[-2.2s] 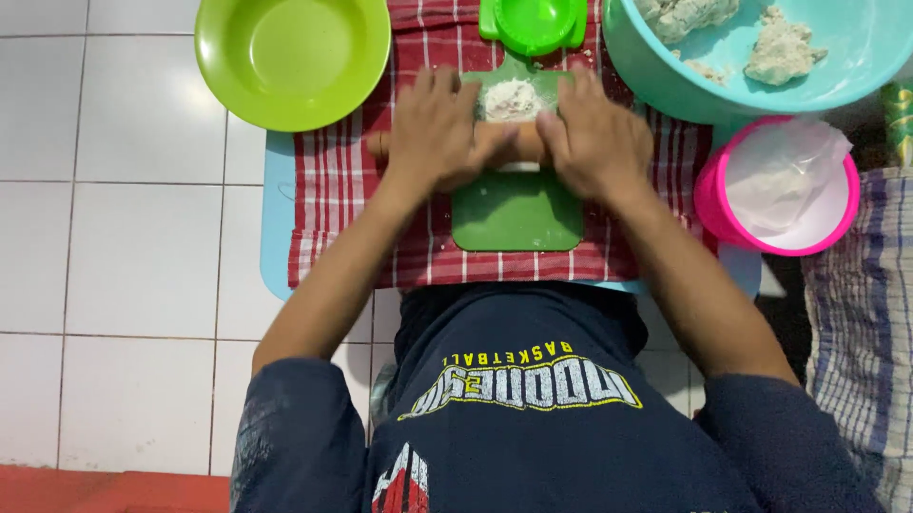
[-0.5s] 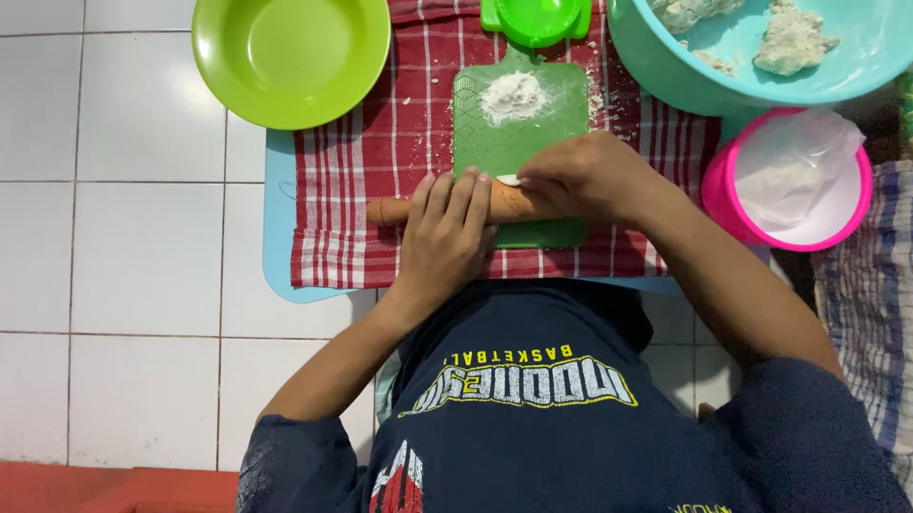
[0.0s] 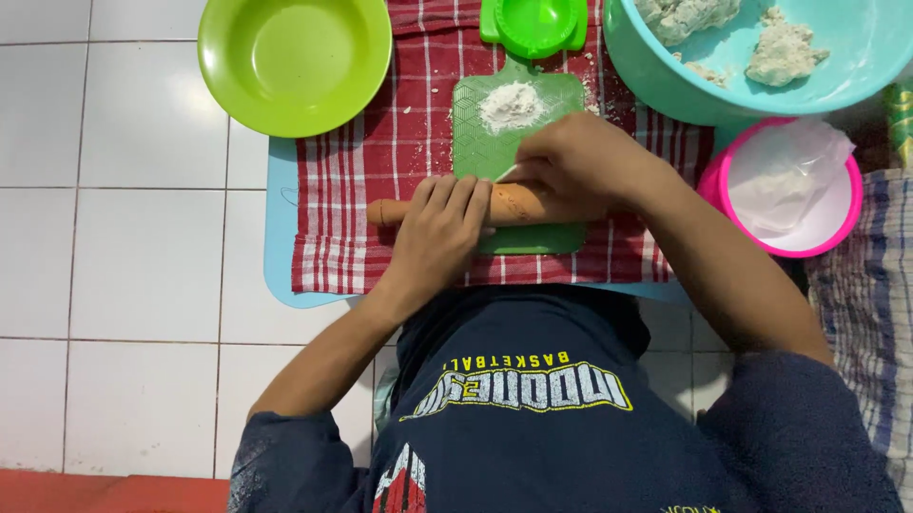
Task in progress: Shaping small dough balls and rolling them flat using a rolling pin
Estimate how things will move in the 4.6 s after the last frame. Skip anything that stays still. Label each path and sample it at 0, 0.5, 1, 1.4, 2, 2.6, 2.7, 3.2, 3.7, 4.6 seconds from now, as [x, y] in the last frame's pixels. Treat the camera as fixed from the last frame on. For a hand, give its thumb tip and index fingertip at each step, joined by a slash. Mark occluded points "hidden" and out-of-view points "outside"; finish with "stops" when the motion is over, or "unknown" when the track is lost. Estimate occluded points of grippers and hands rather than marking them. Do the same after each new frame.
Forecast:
wooden rolling pin: [506, 205] [499, 203] [486, 150] [498, 134] [511, 163] [506, 142] [509, 172] [505, 129] [511, 202] [510, 129]
flattened dough piece: [509, 174] [523, 163] [524, 175] [524, 171] [523, 167] [522, 162] [524, 148] [519, 150] [519, 164] [526, 166]
left hand: [487, 210]/[489, 179] [460, 195]/[479, 177] [445, 198]/[425, 134] [471, 169]/[454, 116] [511, 170]/[476, 127] [510, 126]/[466, 101] [523, 190]/[475, 141] [509, 104]/[462, 54] [496, 234]/[480, 177] [465, 155]/[467, 153]
right hand: [526, 172]/[525, 169] [528, 145]/[529, 148] [558, 159]/[552, 152] [576, 152]/[578, 158] [546, 141]/[573, 140] [538, 102]/[556, 59] [542, 160]/[559, 105] [532, 89]/[557, 38] [543, 221]/[561, 164] [514, 170]/[516, 128]

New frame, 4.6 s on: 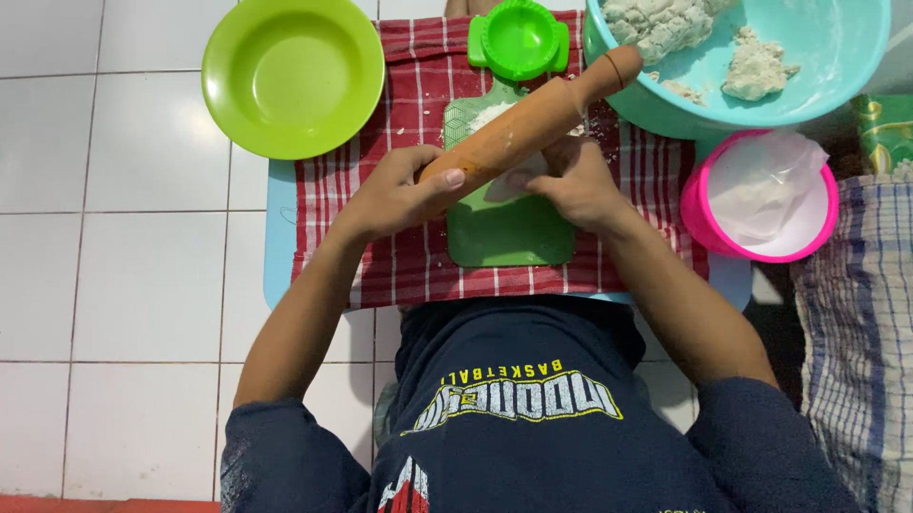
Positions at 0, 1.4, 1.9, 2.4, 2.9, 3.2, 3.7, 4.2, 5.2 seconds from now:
wooden rolling pin: [499, 145] [509, 201] [496, 169] [496, 164] [503, 219] [498, 170] [511, 234] [510, 225] [511, 221]
flattened dough piece: [516, 180] [517, 174] [516, 183] [517, 173] [522, 204] [517, 182] [527, 223] [510, 206] [508, 187]
left hand: [457, 171]/[459, 168] [522, 257]/[469, 180] [490, 179]/[445, 127] [494, 156]/[455, 124] [511, 260]/[479, 203] [488, 151]/[462, 120] [505, 264]/[492, 224] [496, 247]/[488, 196] [495, 247]/[489, 190]
right hand: [505, 184]/[505, 144] [540, 217]/[576, 157] [537, 137]/[550, 99] [540, 125]/[550, 83] [551, 234]/[576, 175] [536, 128]/[545, 102] [552, 251]/[573, 202] [526, 215]/[517, 209] [499, 187]/[498, 186]

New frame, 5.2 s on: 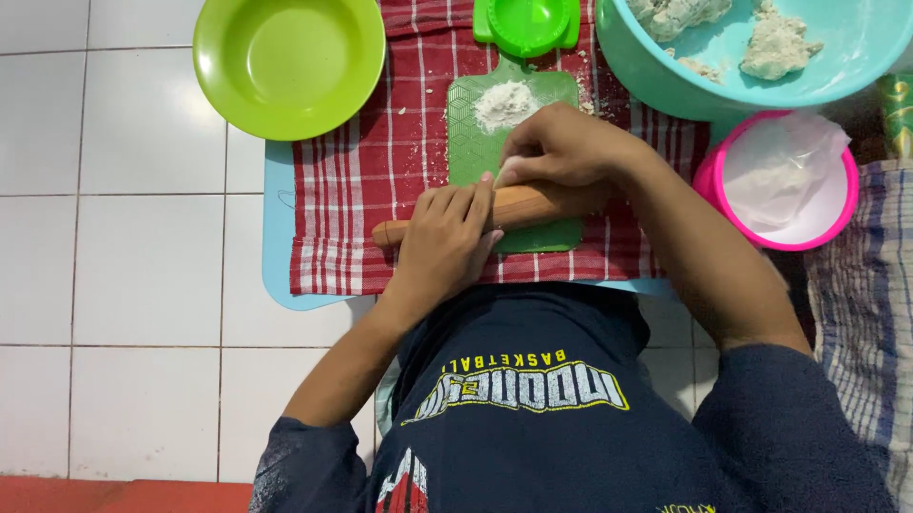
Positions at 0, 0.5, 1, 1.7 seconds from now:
wooden rolling pin: [514, 208] [498, 209] [482, 181] [485, 138]
flattened dough piece: [511, 172] [521, 168] [523, 140] [513, 176]
left hand: [497, 235]/[491, 176] [462, 195]/[478, 191] [427, 172]/[425, 145] [440, 149]/[451, 131]
right hand: [502, 173]/[501, 172] [508, 144]/[519, 155] [522, 125]/[528, 138] [559, 129]/[570, 142]

